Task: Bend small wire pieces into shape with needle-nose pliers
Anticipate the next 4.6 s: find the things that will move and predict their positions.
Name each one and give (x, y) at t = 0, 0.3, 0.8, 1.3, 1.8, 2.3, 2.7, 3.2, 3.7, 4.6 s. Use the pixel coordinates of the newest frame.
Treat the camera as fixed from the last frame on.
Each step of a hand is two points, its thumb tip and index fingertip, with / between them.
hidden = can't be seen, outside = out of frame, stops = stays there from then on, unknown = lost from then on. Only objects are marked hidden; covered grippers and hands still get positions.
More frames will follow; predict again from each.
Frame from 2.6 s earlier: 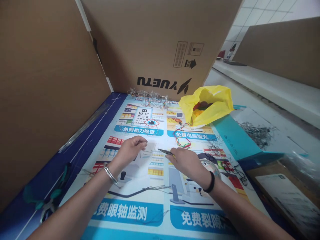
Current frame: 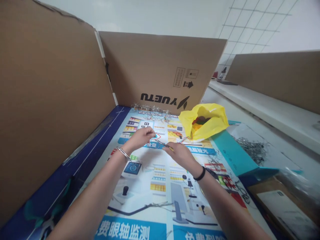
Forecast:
bent silver wire piece: (155, 139) (150, 134) (153, 136) (158, 141) (157, 144) (156, 148) stops
left hand: (154, 135)/(154, 138) (147, 132)/(147, 134) (152, 135)/(152, 136) (156, 139)/(161, 138) (155, 141)/(158, 142) (155, 143)/(156, 145) (153, 144)/(153, 146) (153, 145)/(153, 146) (157, 146)/(160, 145) (157, 145)/(158, 149)
right hand: (164, 148)/(168, 151) (164, 142)/(169, 143) (166, 142)/(171, 142) (171, 146)/(175, 147) (170, 149)/(174, 149) (170, 149)/(173, 149) (168, 150)/(172, 150) stops

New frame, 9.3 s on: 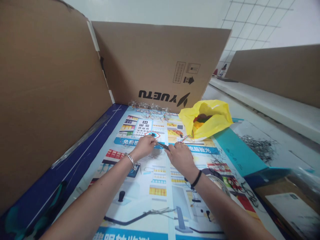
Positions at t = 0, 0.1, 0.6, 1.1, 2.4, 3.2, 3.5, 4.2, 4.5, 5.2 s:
needle-nose pliers: (166, 147) (166, 147) (169, 145) (169, 145) (165, 141) (163, 140) (163, 139) (162, 140) stops
right hand: (167, 150)/(171, 150) (167, 150)/(171, 150) (168, 148)/(173, 149) (169, 147)/(172, 148) (160, 150)/(163, 147) (162, 147)/(159, 143) stops

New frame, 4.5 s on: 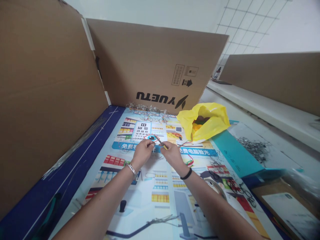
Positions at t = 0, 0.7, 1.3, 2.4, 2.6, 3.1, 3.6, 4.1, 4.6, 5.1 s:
bent silver wire piece: (155, 149) (155, 150) (156, 150) (158, 153) (158, 153) (158, 154) (157, 155) stops
left hand: (153, 144)/(154, 148) (155, 144)/(155, 146) (155, 144)/(153, 145) (156, 145)/(155, 146) (157, 146)/(155, 147) (159, 148)/(158, 148) (156, 148)/(157, 149) stops
right hand: (162, 148)/(159, 147) (162, 149)/(159, 148) (160, 148)/(157, 146) (162, 148)/(160, 149) (162, 148)/(160, 149) (162, 149)/(161, 153) (162, 150)/(161, 153) (160, 149)/(161, 152) (169, 150)/(167, 149) (168, 149)/(168, 149)

